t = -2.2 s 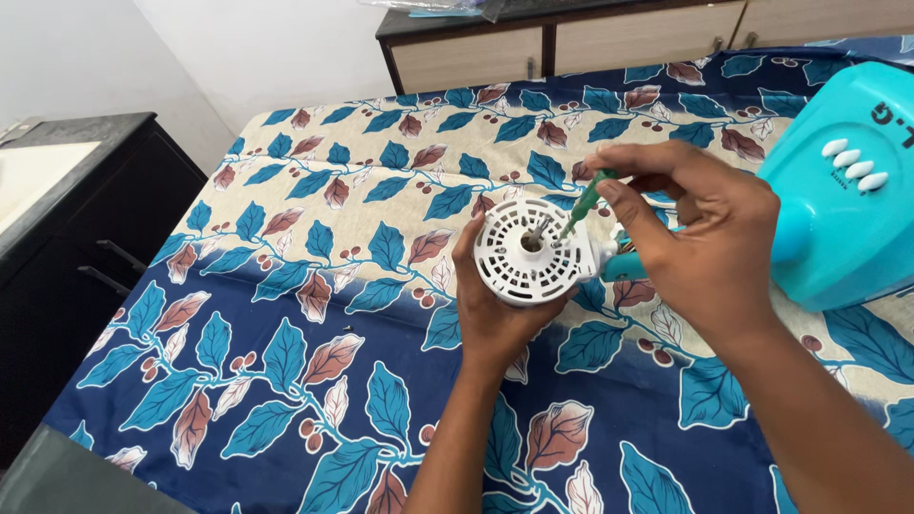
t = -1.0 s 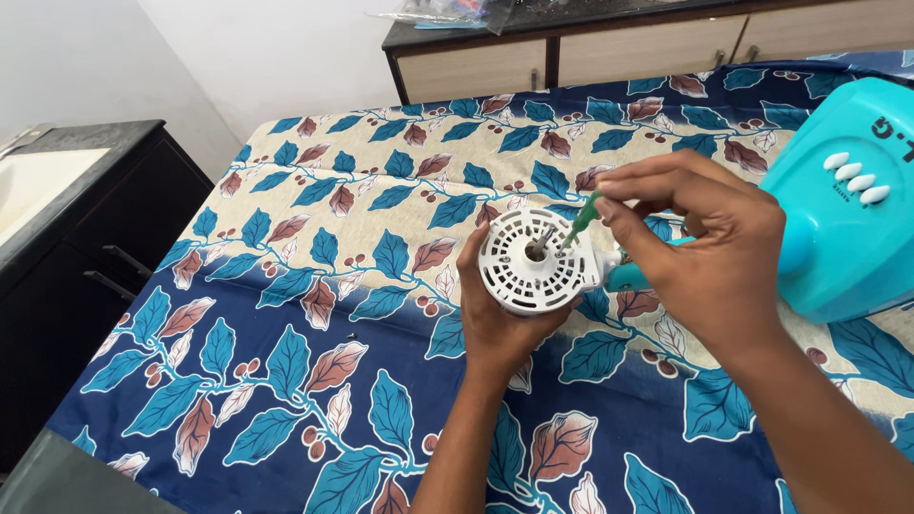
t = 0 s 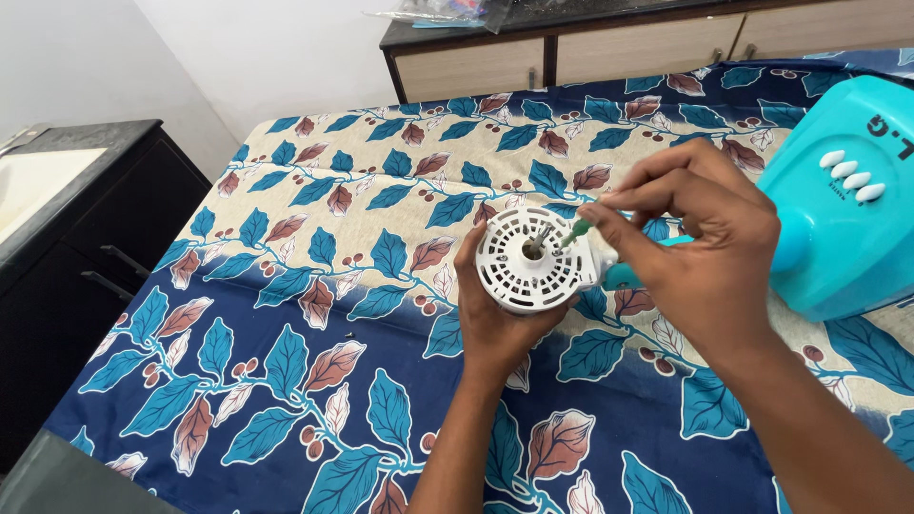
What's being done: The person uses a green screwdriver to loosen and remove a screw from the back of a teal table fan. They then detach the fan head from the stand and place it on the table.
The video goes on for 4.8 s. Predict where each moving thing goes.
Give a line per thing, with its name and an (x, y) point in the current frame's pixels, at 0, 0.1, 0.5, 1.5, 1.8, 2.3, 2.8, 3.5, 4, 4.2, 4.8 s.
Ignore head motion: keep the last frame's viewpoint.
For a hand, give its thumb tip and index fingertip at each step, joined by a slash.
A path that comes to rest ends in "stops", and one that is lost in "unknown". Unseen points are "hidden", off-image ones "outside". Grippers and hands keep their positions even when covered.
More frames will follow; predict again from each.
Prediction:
right hand: (590, 211)/(605, 196) (595, 205)/(610, 195) (600, 214)/(607, 190) (604, 198)/(604, 183) (597, 205)/(600, 184) (601, 203)/(603, 167) (592, 206)/(591, 185) (604, 211)/(601, 188) (602, 217)/(600, 186) (589, 208)/(585, 191) (584, 213)/(587, 188)

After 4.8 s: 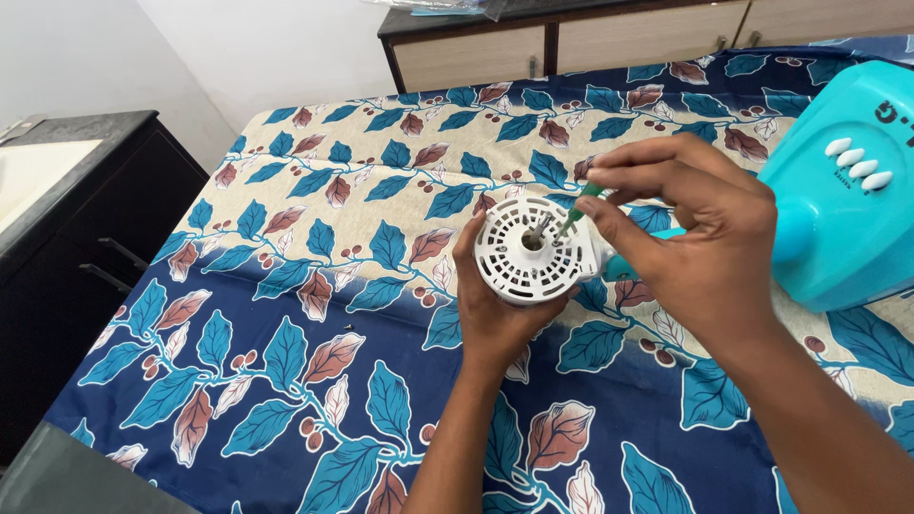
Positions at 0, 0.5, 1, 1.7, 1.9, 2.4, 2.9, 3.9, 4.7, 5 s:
right hand: (587, 200)/(591, 175) (592, 201)/(589, 179) (591, 202)/(603, 191) (597, 204)/(590, 180) (590, 202)/(597, 181) (595, 202)/(606, 181) (593, 202)/(600, 178) (594, 199)/(599, 166) (605, 191)/(599, 157) (595, 203)/(601, 178)

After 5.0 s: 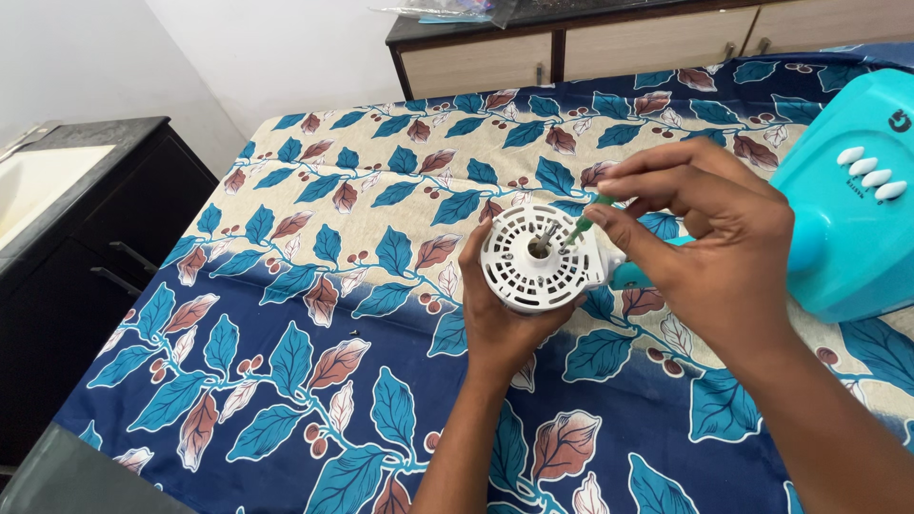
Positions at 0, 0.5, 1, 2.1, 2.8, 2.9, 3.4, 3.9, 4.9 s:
right hand: (601, 213)/(608, 188) (601, 217)/(605, 193) (599, 208)/(603, 184) (602, 213)/(609, 192) (611, 205)/(605, 178) (609, 207)/(603, 167) (615, 204)/(613, 174) (628, 206)/(624, 166) (618, 214)/(612, 181)

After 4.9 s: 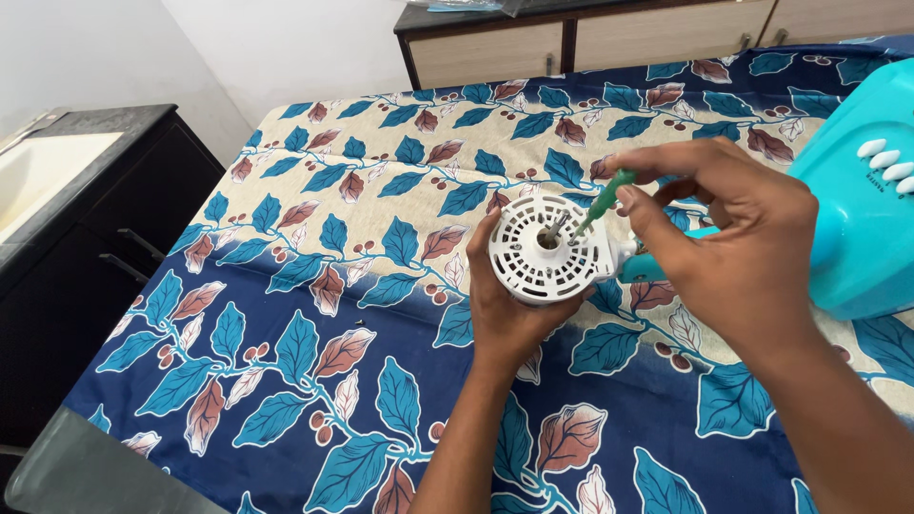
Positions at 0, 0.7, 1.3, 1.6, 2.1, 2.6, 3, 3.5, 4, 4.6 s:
right hand: (629, 205)/(624, 170) (612, 207)/(613, 176) (608, 203)/(619, 177) (625, 203)/(617, 167) (619, 204)/(615, 169) (633, 192)/(628, 163) (637, 196)/(631, 160) (633, 200)/(624, 162) (633, 196)/(622, 160) (621, 203)/(617, 171)

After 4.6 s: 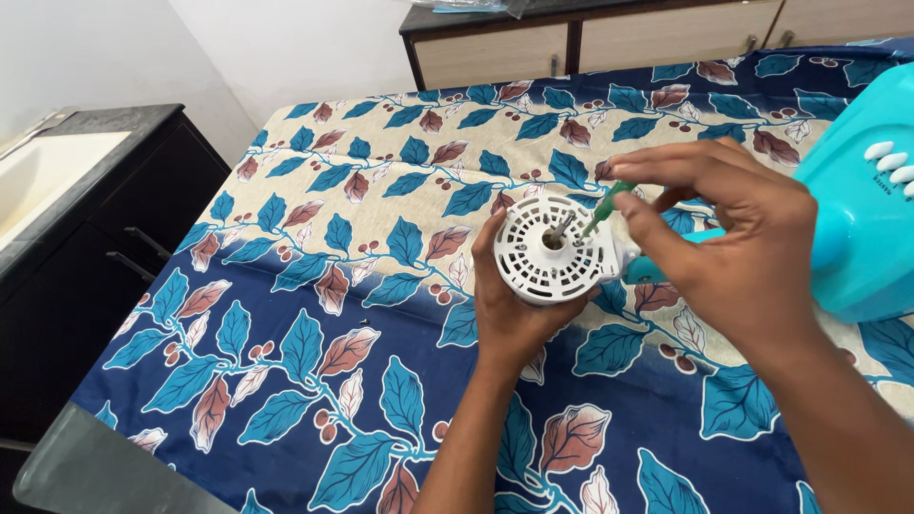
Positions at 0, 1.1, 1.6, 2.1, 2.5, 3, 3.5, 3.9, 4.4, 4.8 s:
green screwdriver: (606, 207) (625, 213) (609, 215) (650, 192) (620, 212) (629, 243) (655, 356) (649, 349) (648, 348) (641, 340)
teal table fan with white motor housing: (830, 234) (797, 242) (784, 244) (788, 244) (790, 244) (783, 233) (802, 237) (793, 233) (798, 237) (794, 246)
left hand: (598, 295)/(502, 213) (596, 296)/(502, 216) (593, 297)/(502, 214) (596, 297)/(500, 216) (597, 296)/(500, 215) (582, 275)/(491, 206) (609, 291)/(594, 268) (600, 294)/(609, 270) (620, 298)/(618, 296) (468, 304)/(463, 294)
right hand: (629, 205)/(625, 174) (583, 261)/(584, 243) (581, 256)/(595, 233) (594, 252)/(591, 219) (592, 262)/(582, 242) (576, 241)/(574, 233) (632, 299)/(614, 301) (635, 298)/(618, 305) (632, 296)/(622, 309) (645, 286)/(629, 313)

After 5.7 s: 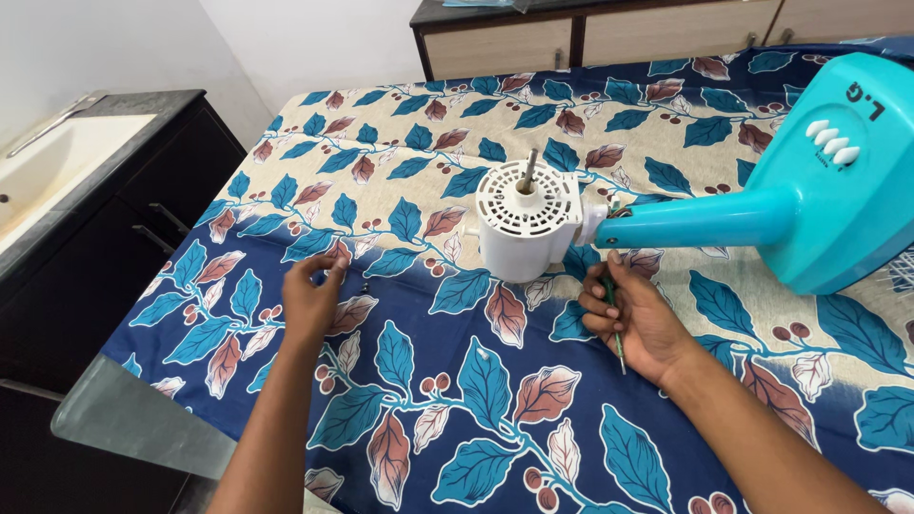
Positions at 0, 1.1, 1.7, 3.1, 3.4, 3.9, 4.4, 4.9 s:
green screwdriver: (610, 297) (618, 245) (585, 258) (529, 218) (532, 215) (536, 211) (550, 210) (547, 208)
teal table fan with white motor housing: (750, 218) (764, 202) (762, 212) (756, 212) (752, 211) (756, 210) (767, 209) (763, 208)
left hand: (351, 260)/(340, 264) (571, 261)/(491, 185) stops
right hand: (616, 258)/(598, 279) (626, 255)/(634, 227) (596, 277)/(611, 253) (527, 221)/(530, 196) (517, 238)/(495, 213) (537, 197)/(537, 176) (554, 191)/(567, 167) (554, 193)/(560, 174)

